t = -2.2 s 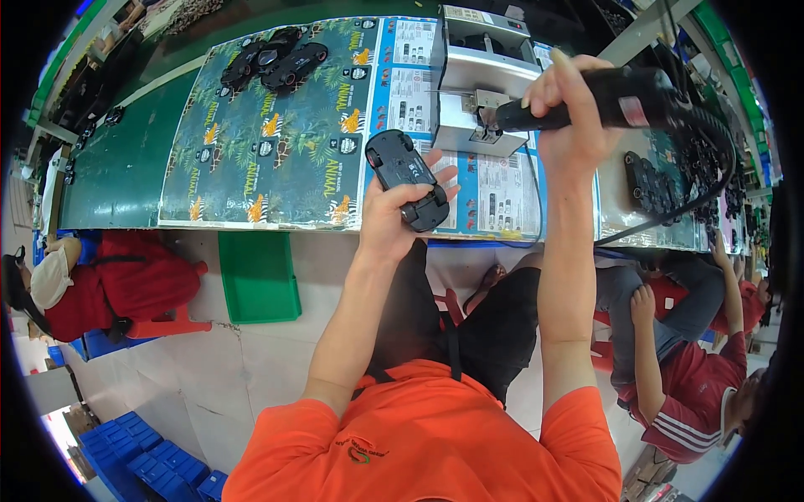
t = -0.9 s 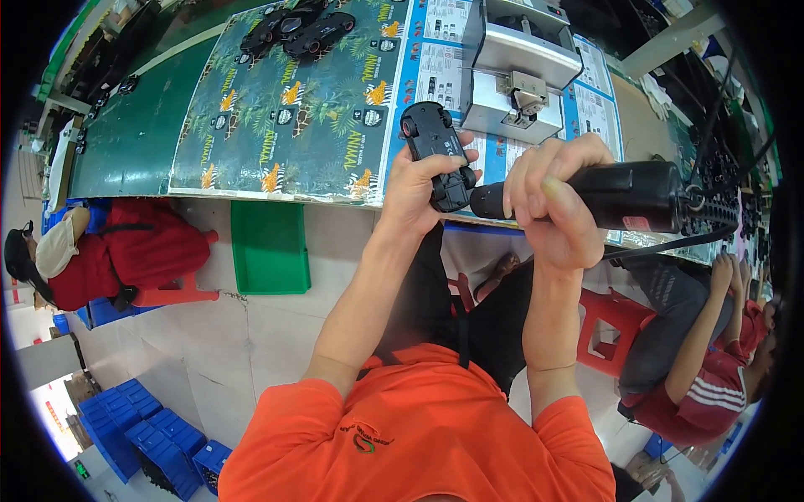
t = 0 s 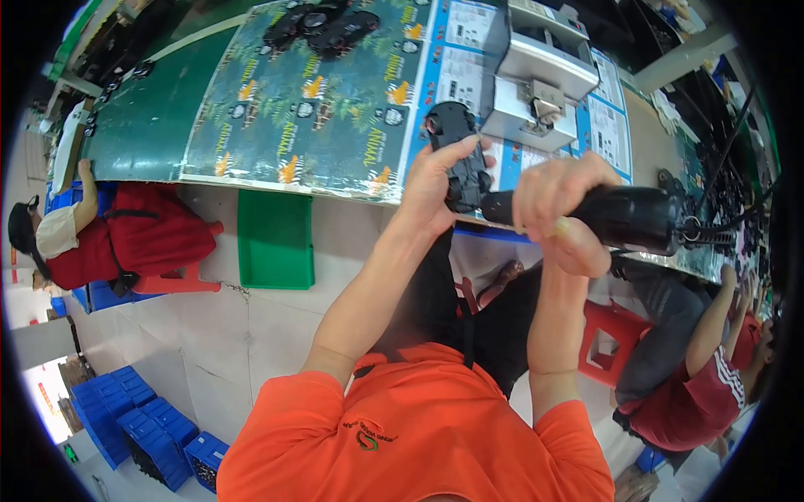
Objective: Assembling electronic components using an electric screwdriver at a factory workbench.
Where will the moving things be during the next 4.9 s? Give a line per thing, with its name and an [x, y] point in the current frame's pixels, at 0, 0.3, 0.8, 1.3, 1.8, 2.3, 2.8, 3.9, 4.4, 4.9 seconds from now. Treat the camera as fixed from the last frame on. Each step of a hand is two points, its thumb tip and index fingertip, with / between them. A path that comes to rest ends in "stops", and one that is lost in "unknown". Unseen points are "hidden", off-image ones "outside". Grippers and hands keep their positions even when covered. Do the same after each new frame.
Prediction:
black electric screwdriver: [584, 215] [630, 207] [644, 224] [672, 299] [701, 291] [629, 98] [645, 146] [602, 174] [649, 121] [630, 192]
black toy car: [459, 156] [395, 136] [248, 62] hidden hidden hidden hidden hidden hidden hidden
black toy car: hidden hidden [707, 223] [668, 204] [677, 173] [472, 166] [477, 170] [478, 185] [471, 169] [467, 166]
left hand: [473, 140]/[476, 134] [410, 168]/[414, 100] [538, 126]/[554, 106] [666, 203]/[651, 161] [625, 127]/[614, 96] [470, 153]/[469, 140] [490, 163]/[489, 146] [495, 176]/[497, 159] [471, 173]/[468, 132] [474, 169]/[467, 128]
right hand: [555, 227]/[571, 207] [608, 189]/[617, 187] [599, 215]/[615, 213] [660, 319]/[663, 289] [696, 277]/[697, 265] [595, 56]/[601, 62] [662, 120]/[651, 111] [541, 140]/[575, 139] [626, 77]/[629, 81] [639, 164]/[623, 157]

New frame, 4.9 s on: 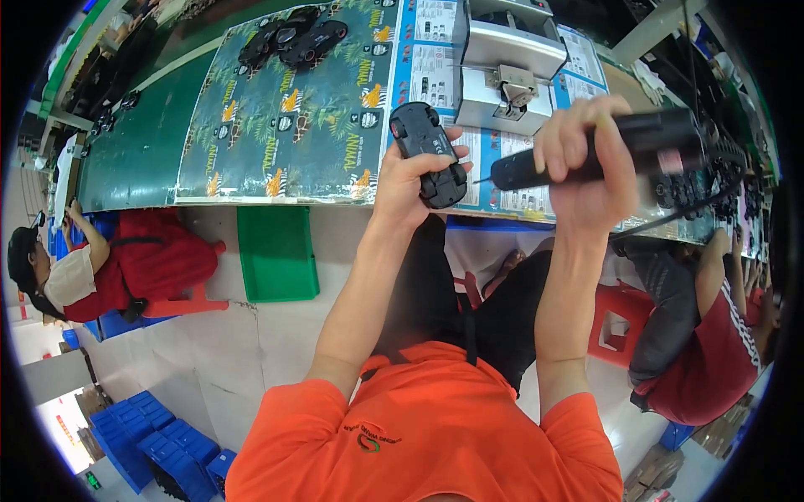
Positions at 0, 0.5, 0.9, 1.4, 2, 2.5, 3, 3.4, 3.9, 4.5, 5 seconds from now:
black electric screwdriver: [599, 152] [571, 183] [558, 200] [581, 205] [618, 192] [650, 262] [678, 269] [701, 207] [573, 48] [567, 124] [539, 123]
black toy car: [428, 154] [430, 156] [431, 154] [416, 154] [167, 147] hidden hidden hidden hidden hidden hidden
black toy car: [666, 176] [666, 176] [666, 176] [666, 176] [666, 176] [666, 176] [657, 168] [419, 129] [426, 167] [436, 174] [437, 181]
left hand: [447, 160]/[436, 121] [450, 160]/[443, 126] [450, 159]/[445, 127] [392, 110]/[437, 117] [304, 178]/[285, 124] [641, 147]/[631, 123] [663, 168]/[655, 137] [378, 91]/[400, 76] [431, 146]/[436, 134] [452, 156]/[452, 140] [454, 164]/[457, 144]
right hand: [603, 122]/[586, 118] [523, 185]/[536, 171] [501, 228]/[520, 200] [575, 231]/[568, 195] [602, 180]/[602, 174] [623, 300]/[626, 260] [646, 286]/[657, 256] [715, 200]/[704, 174] [525, 18]/[533, 22] [591, 94]/[564, 83] [499, 105]/[517, 98]

